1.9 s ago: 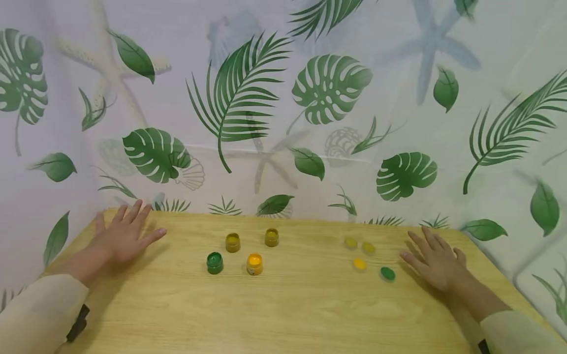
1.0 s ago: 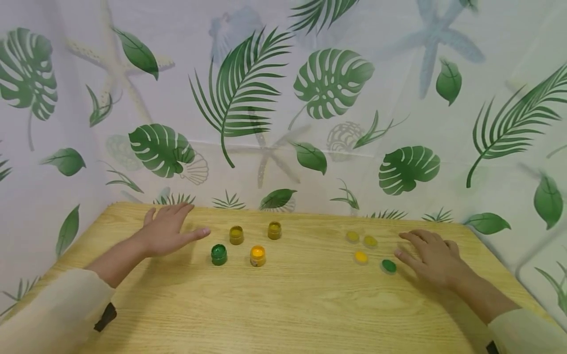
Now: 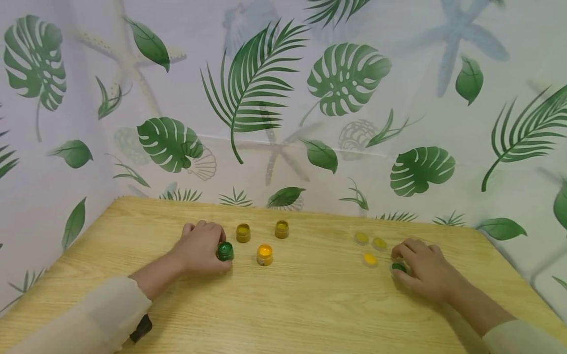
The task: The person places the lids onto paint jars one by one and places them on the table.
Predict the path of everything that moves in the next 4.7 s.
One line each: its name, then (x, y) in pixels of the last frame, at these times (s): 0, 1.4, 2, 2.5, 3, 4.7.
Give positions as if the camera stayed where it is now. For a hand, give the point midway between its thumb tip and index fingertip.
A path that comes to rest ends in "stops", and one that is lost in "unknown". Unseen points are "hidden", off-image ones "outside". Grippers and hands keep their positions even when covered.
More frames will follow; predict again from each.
green paint jar: (225, 252) (228, 257) (251, 267) (277, 289) (296, 304) (288, 306)
green jar lid: (399, 267) (399, 269) (374, 280) (352, 297) (330, 299) (295, 298)
left hand: (240, 245) (241, 255) (262, 266) (282, 284) (300, 297) (298, 299)
right hand: (391, 257) (396, 264) (379, 276) (357, 289) (336, 290) (304, 288)

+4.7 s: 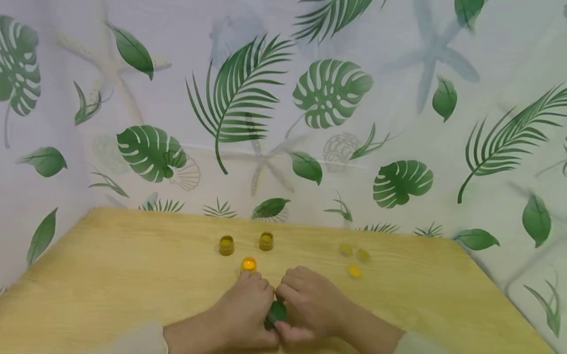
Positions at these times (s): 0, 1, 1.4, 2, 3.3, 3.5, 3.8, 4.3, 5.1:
green paint jar: (271, 320) (271, 311) (271, 308) (273, 306) (273, 304) (273, 304) (273, 304) stops
green jar lid: (278, 312) (276, 304) (276, 302) (277, 300) (277, 298) (278, 298) (278, 300) (276, 298) (279, 302)
left hand: (282, 312) (281, 307) (282, 303) (283, 300) (281, 297) (282, 298) stops

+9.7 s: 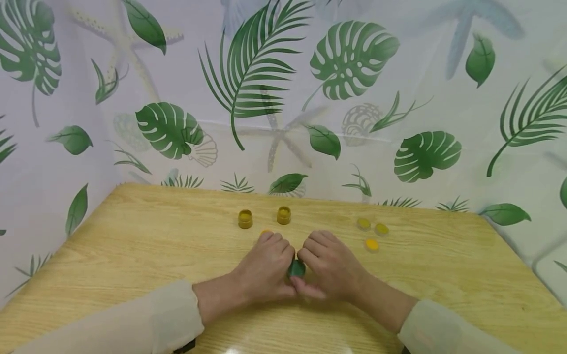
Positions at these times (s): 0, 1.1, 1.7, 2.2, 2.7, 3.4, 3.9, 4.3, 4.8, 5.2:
green paint jar: (292, 273) (293, 277) (293, 280) (291, 278) (292, 277) (307, 275) (309, 278) (306, 276) stops
green jar lid: (298, 268) (298, 272) (299, 276) (296, 273) (296, 273) (312, 270) (312, 274) stops
left hand: (302, 270) (302, 271) (302, 273) (299, 270) (301, 272) (316, 269) (313, 273) stops
right hand: (306, 262) (306, 266) (307, 270) (304, 265) (306, 266) (319, 263) (319, 268) (319, 265) (318, 263) (316, 268)

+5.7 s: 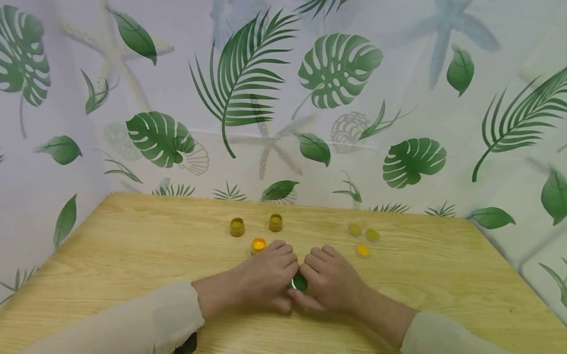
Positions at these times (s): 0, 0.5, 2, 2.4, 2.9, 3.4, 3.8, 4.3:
green paint jar: (297, 285) (297, 285) (304, 288) (325, 287) (355, 280) (381, 264) hidden hidden
green jar lid: (300, 282) (302, 281) (306, 284) (327, 283) (357, 277) (384, 261) hidden hidden
left hand: (302, 278) (304, 281) (304, 276) (287, 270) (267, 260) (261, 253) (263, 251) (270, 247)
right hand: (307, 275) (308, 273) (313, 276) (330, 275) (358, 268) (382, 252) (392, 243) (397, 244)

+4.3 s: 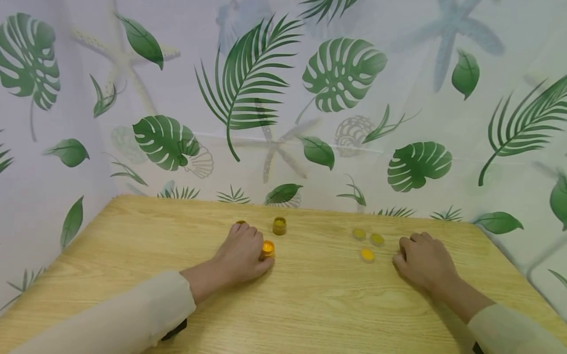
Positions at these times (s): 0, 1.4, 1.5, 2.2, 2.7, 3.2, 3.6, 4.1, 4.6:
bright yellow paint jar: (268, 250) (271, 257) (272, 257) (299, 275) (289, 270) stops
bright yellow jar lid: (367, 255) (364, 256) (364, 257) (364, 258) (333, 263) (301, 260) (300, 262) (296, 265) (296, 264)
left hand: (274, 250) (278, 255) (279, 255) (304, 270) (295, 266) stops
right hand: (402, 249) (366, 252) (366, 253) (366, 253) (338, 258) (312, 256) (309, 252) (304, 259) (303, 258)

